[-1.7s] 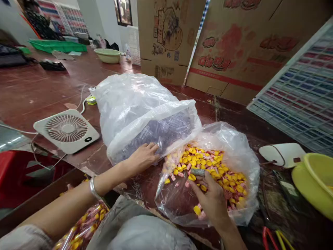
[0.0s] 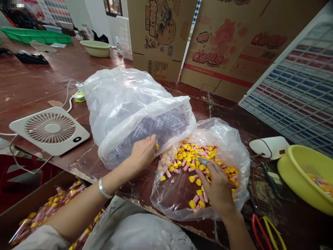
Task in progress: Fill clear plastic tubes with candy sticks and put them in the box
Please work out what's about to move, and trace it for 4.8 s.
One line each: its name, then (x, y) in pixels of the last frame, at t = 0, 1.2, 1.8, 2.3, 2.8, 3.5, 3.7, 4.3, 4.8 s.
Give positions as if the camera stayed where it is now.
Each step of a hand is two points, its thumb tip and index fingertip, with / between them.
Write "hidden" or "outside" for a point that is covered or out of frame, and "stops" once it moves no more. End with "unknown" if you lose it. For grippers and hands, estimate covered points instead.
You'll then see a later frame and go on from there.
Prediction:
clear plastic tube: hidden (157, 180) (164, 191) (163, 187) (140, 191) (133, 194) (134, 194) hidden hidden
pink candy stick with yellow cap: (157, 147) (157, 174) (165, 185) (164, 181) (138, 185) (132, 188) (134, 188) hidden hidden
clear plastic tube: hidden (170, 176) (179, 190) (173, 182) (157, 181) (144, 185) (146, 194) hidden hidden
pink candy stick with yellow cap: hidden (184, 170) (187, 176) (173, 171) (162, 164) (151, 176) (148, 182) hidden hidden
left hand: (154, 149)/(155, 145) (174, 181)/(174, 173) (181, 192)/(180, 190) (180, 187)/(179, 185) (154, 185)/(152, 186) (148, 187)/(151, 182) (150, 186)/(152, 186) unknown
right hand: (197, 170)/(200, 166) (189, 173)/(190, 167) (192, 175)/(187, 171) (183, 180)/(182, 178) (167, 162)/(166, 165) (155, 176)/(161, 177) (144, 203)/(147, 179) (184, 170)/(186, 169) (180, 170)/(181, 170)

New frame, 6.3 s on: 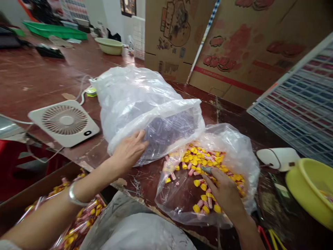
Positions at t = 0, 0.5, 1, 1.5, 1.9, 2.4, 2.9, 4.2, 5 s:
clear plastic tube: hidden hidden (164, 184) (167, 186) (164, 179) (161, 171) (166, 189) hidden hidden
pink candy stick with yellow cap: (156, 158) (146, 151) (165, 179) (168, 181) (165, 174) (161, 166) (167, 183) hidden hidden
clear plastic tube: hidden hidden (175, 186) (174, 192) (171, 182) (167, 171) (175, 189) hidden hidden
pink candy stick with yellow cap: hidden hidden (181, 177) (176, 181) (172, 174) (169, 166) (176, 183) hidden hidden
clear plastic tube: hidden hidden hidden hidden hidden (174, 166) (180, 194) hidden hidden
left hand: (140, 145)/(144, 148) (150, 151)/(153, 147) (181, 185)/(180, 185) (185, 192)/(182, 191) (158, 144)/(157, 148) (172, 170)/(173, 167) (186, 193)/(182, 191) unknown
right hand: (205, 175)/(206, 177) (196, 165)/(195, 161) (186, 178)/(184, 175) (164, 198)/(174, 180) (199, 180)/(199, 173) (203, 168)/(200, 172) (186, 184)/(186, 185) (195, 173)/(195, 171) (206, 173)/(208, 167)

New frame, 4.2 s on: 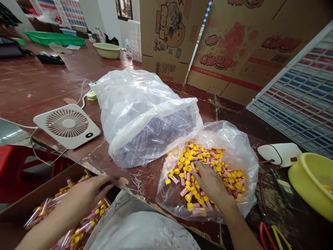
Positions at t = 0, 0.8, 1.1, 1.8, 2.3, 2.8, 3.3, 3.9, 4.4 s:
clear plastic tube: hidden (170, 157) (174, 182) (174, 181) (165, 176) (156, 171) (165, 190) hidden hidden
pink candy stick with yellow cap: hidden (200, 167) (180, 172) (177, 173) (166, 169) (155, 164) (165, 183) (107, 194) hidden
clear plastic tube: hidden hidden hidden hidden hidden (169, 170) (176, 193) hidden hidden
pink candy stick with yellow cap: hidden hidden hidden hidden hidden (187, 180) (183, 210) hidden hidden
right hand: (194, 170)/(195, 169) (203, 169)/(205, 162) (182, 173)/(183, 167) (171, 191)/(182, 168) (200, 177)/(200, 175) (186, 183)/(193, 181) (175, 227)/(171, 180) (187, 186)/(191, 173) (187, 174)/(188, 174)

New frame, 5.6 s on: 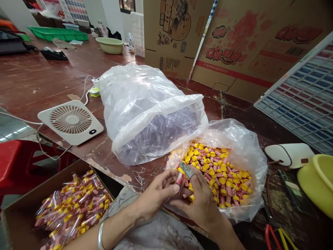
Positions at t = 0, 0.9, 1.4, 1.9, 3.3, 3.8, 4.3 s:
clear plastic tube: (177, 189) (177, 182) hidden hidden hidden hidden hidden
pink candy stick with yellow cap: (181, 176) (177, 174) (169, 147) hidden hidden hidden hidden
left hand: (183, 187)/(184, 179) (185, 187)/(187, 178) (167, 145)/(171, 149) (167, 152)/(169, 154) unknown
right hand: (172, 195)/(182, 172) (177, 193)/(184, 170) (215, 185)/(213, 186) (209, 182)/(205, 184) unknown

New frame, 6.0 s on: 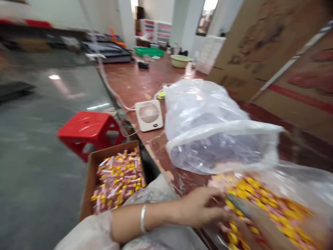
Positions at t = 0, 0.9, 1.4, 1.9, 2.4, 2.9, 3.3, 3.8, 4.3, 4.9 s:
clear plastic tube: (214, 208) (215, 189) (215, 181) (223, 204) (212, 202) (202, 200) (210, 201) hidden hidden hidden
pink candy stick with yellow cap: (215, 200) (217, 185) (219, 178) (225, 198) (190, 191) (204, 196) (211, 195) hidden hidden hidden
clear plastic tube: hidden hidden (228, 183) (237, 219) (222, 210) (210, 203) (218, 206) hidden hidden hidden
pink candy stick with yellow cap: hidden hidden (258, 199) (240, 207) (194, 188) (213, 198) (220, 199) hidden hidden hidden
clear plastic tube: hidden hidden hidden (207, 186) (199, 196) (225, 212) (237, 221) hidden hidden hidden
pink candy stick with yellow cap: hidden hidden hidden hidden hidden (249, 211) (229, 207) hidden hidden hidden
left hand: (241, 221)/(235, 214) (211, 169)/(211, 171) (229, 188)/(229, 184) (249, 213)/(238, 216) (193, 188)/(194, 183) (218, 213)/(216, 207) (235, 219)/(226, 215) unknown
right hand: (220, 217)/(221, 199) (257, 206)/(257, 207) (267, 207)/(265, 207) (221, 219)/(239, 202) (256, 217)/(254, 218) (262, 219)/(258, 209) (219, 225)/(232, 202) (254, 227)/(255, 219) (253, 228)/(245, 220) (278, 233)/(281, 224)

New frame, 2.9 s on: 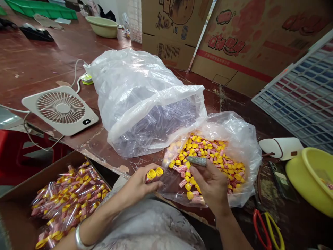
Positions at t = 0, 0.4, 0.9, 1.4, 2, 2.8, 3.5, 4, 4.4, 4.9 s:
pink candy stick with yellow cap: (184, 167) (167, 174) hidden hidden hidden hidden hidden hidden hidden hidden
clear plastic tube: hidden hidden hidden hidden (150, 153) (174, 182) (121, 164) (138, 166) (152, 191) (155, 186)
pink candy stick with yellow cap: hidden hidden hidden hidden (201, 168) (177, 168) (124, 163) (141, 167) (156, 189) (157, 179)
clear plastic tube: hidden hidden hidden hidden hidden hidden hidden (147, 160) (162, 181) (165, 192)
right hand: (192, 168)/(190, 161) (163, 194)/(168, 169) (191, 176)/(192, 168) (196, 172)/(191, 170) (203, 170)/(205, 163) (165, 182)/(175, 169) (195, 185)/(194, 185) (194, 172)/(192, 173) (177, 175)/(178, 182) (157, 196)/(165, 182)

